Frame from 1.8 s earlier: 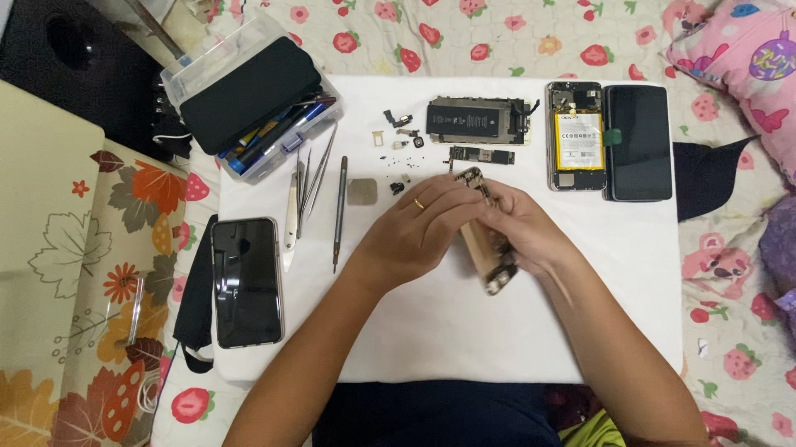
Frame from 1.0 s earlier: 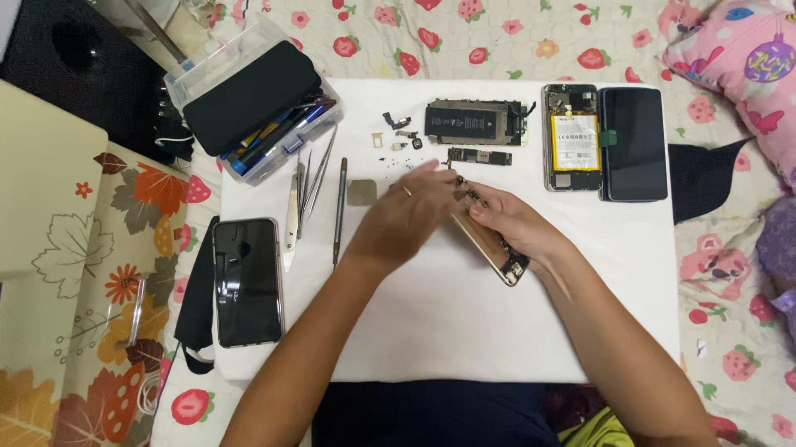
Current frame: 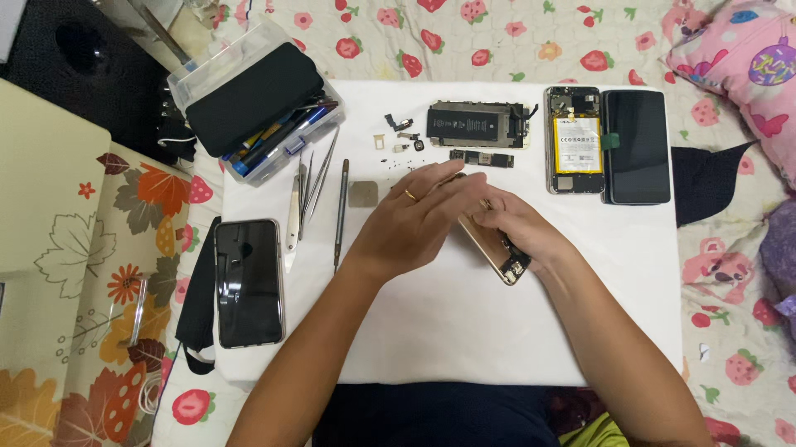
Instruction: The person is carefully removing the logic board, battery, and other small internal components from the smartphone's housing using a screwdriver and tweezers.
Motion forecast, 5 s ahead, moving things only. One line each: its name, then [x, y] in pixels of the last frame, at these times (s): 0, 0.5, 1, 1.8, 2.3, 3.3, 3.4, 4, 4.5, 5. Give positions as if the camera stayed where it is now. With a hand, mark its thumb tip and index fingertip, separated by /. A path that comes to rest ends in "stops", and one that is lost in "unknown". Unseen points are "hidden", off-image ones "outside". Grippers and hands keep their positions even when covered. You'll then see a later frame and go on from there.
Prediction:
gold phone housing: [490, 236] [488, 235] [485, 234] [484, 198] [472, 198] [470, 206] stops
brass screwdriver: hidden hidden [444, 195] [405, 163] [370, 160] hidden hidden hidden hidden hidden
left hand: [455, 202]/[478, 193] [450, 200]/[471, 187] [450, 199]/[448, 177] [420, 169]/[411, 171] [383, 159]/[341, 135] [454, 195]/[446, 200] [454, 196]/[447, 201] [461, 199]/[458, 201] [465, 199]/[465, 205] [460, 191]/[465, 199]
right hand: [471, 214]/[454, 197] [468, 216]/[449, 187] [467, 217]/[448, 181] [487, 197]/[475, 159] [482, 204]/[472, 170] [478, 208]/[461, 180] [478, 206]/[461, 179] [482, 205]/[466, 177] [483, 207]/[467, 179] [479, 204]/[462, 175]

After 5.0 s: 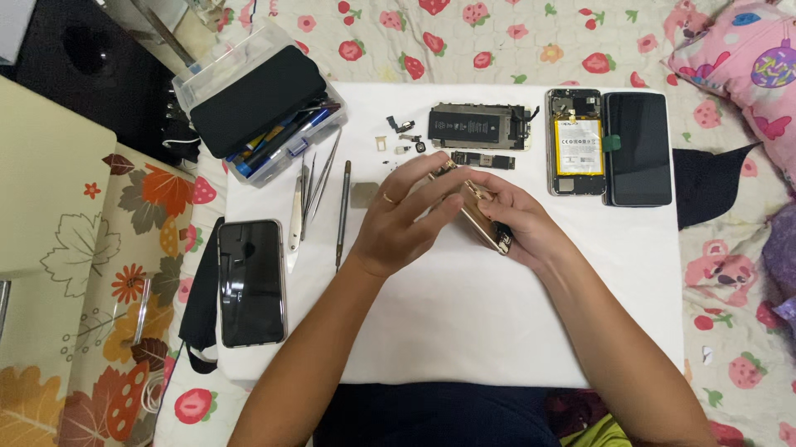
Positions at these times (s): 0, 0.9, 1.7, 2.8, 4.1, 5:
gold phone housing: [475, 209] [473, 206] [463, 206] [478, 233] [477, 233] [473, 230]
brass screwdriver: hidden hidden [405, 174] [393, 166] [439, 184] [415, 181]
left hand: [459, 192]/[464, 200] [449, 193]/[455, 199] [403, 173]/[368, 145] [391, 163]/[391, 156] [430, 173]/[434, 168] [407, 167]/[412, 163]
right hand: [479, 205]/[461, 176] [480, 208]/[462, 182] [481, 208]/[468, 175] [483, 213]/[476, 203] [484, 213]/[479, 205] [467, 210]/[471, 210]

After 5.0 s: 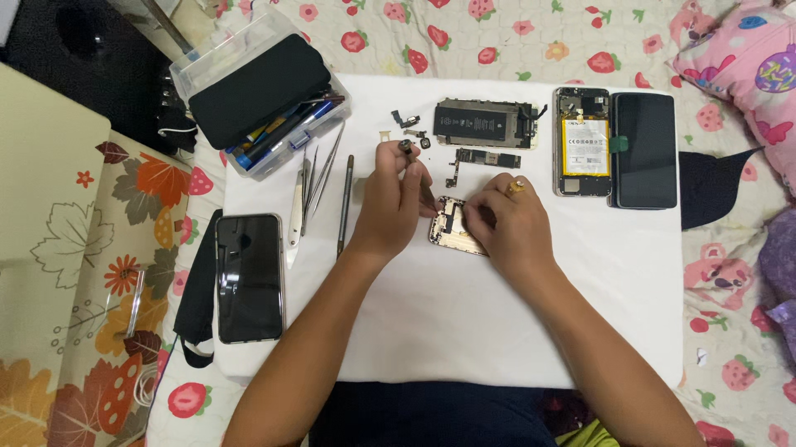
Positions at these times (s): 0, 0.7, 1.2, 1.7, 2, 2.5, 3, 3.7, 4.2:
left hand: [412, 163]/[417, 160] [412, 165]/[418, 160] [412, 166]/[418, 160] [414, 164]/[420, 160] [424, 169]/[424, 162] [409, 234]/[418, 235] [416, 224]/[423, 233] [441, 208]/[430, 208] [436, 199]/[424, 204]
right hand: [469, 209]/[473, 208] [458, 212]/[464, 207] [459, 210]/[464, 211] [458, 212]/[463, 216] [456, 206]/[460, 206] [462, 202]/[465, 201] [462, 203]/[463, 199] [463, 199]/[464, 199] [456, 208]/[454, 197]

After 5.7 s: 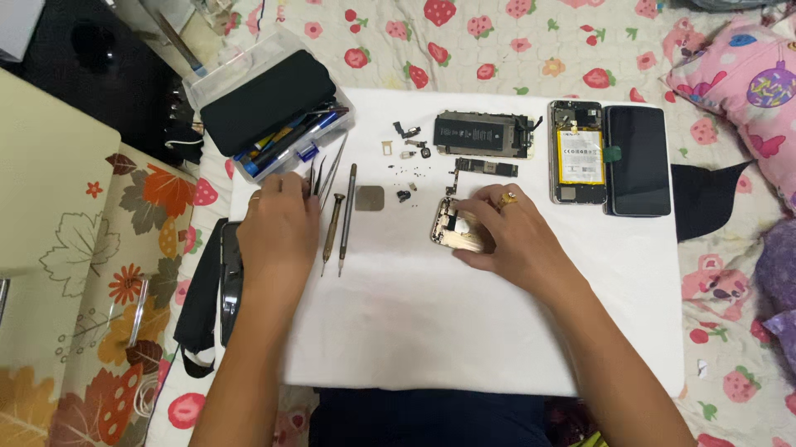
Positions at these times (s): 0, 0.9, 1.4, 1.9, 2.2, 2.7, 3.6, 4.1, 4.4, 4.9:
black curved tweezers: [311, 181] [313, 176] [423, 221] [430, 204] [438, 201] [441, 202] [433, 205] stops
left hand: [309, 200]/[300, 195] [303, 190]/[294, 189] [424, 233]/[428, 219] [422, 213]/[423, 199] [422, 205]/[421, 204] [411, 193]/[420, 206] [421, 203]/[421, 208] [414, 201]/[413, 205] [419, 200]/[418, 207] [424, 202]/[427, 205]
right hand: [458, 255]/[457, 209] [462, 246]/[469, 199] [462, 245]/[473, 182] [462, 253]/[463, 193] [462, 251]/[459, 195] [461, 252]/[459, 196] [455, 251]/[450, 202] stops

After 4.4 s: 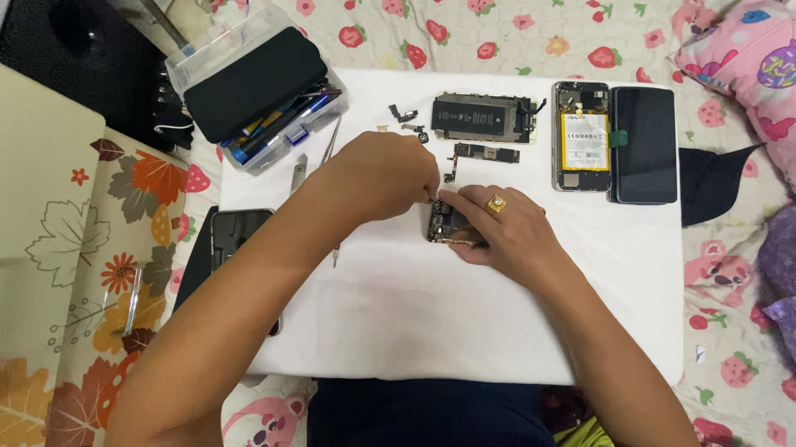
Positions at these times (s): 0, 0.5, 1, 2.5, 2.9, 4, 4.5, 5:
gold phone housing: [468, 223] [467, 225] [465, 222] [477, 206] [475, 217] [447, 223] stops
black curved tweezers: [430, 197] [430, 200] hidden [439, 190] [417, 192] [327, 172] stops
left hand: [415, 187]/[414, 195] [420, 190]/[423, 193] [418, 194]/[423, 194] [438, 196]/[432, 186] [419, 200]/[417, 192] [332, 167]/[336, 169] stops
right hand: [450, 238]/[447, 194] [449, 240]/[445, 195] [449, 236]/[448, 195] [457, 236]/[471, 166] [475, 205]/[462, 176] [473, 218]/[478, 216] [382, 156]/[389, 154] [443, 246]/[443, 243]

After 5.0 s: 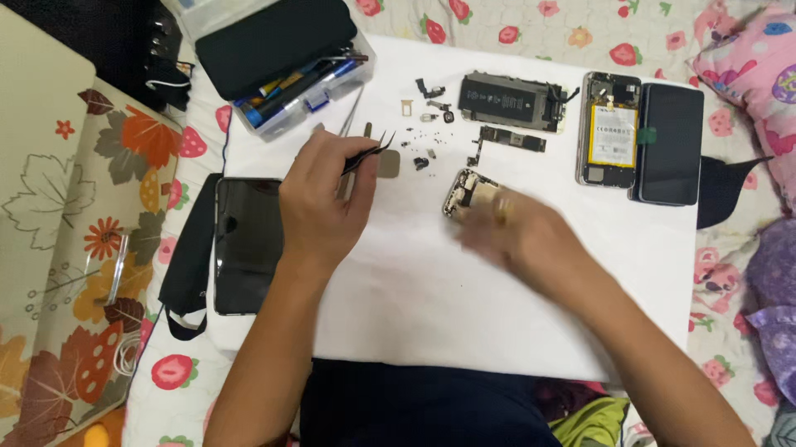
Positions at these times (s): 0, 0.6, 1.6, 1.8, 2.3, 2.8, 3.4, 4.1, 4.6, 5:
gold phone housing: [488, 206] [488, 206] [507, 211] [514, 213] [511, 215] [503, 202] [516, 199] [524, 204] [523, 203] [517, 206]
black curved tweezers: [364, 155] [379, 160] [432, 191] [436, 192] [434, 194] [438, 201] [449, 191] stops
left hand: [370, 148]/[379, 147] [384, 158]/[386, 156] [430, 203]/[429, 188] [432, 201]/[431, 192] [431, 201]/[430, 191] [438, 208]/[436, 196] [435, 200]/[443, 188] [421, 191]/[436, 188] [442, 181]/[446, 181] [441, 188]/[442, 187]
right hand: [469, 237]/[469, 233] [455, 251]/[466, 249] [477, 213]/[482, 191] [470, 201]/[477, 195] [472, 191]/[473, 186] [470, 230]/[486, 193] [476, 221]/[500, 201] [472, 223]/[496, 209] [469, 217]/[475, 187] [466, 223]/[477, 194]

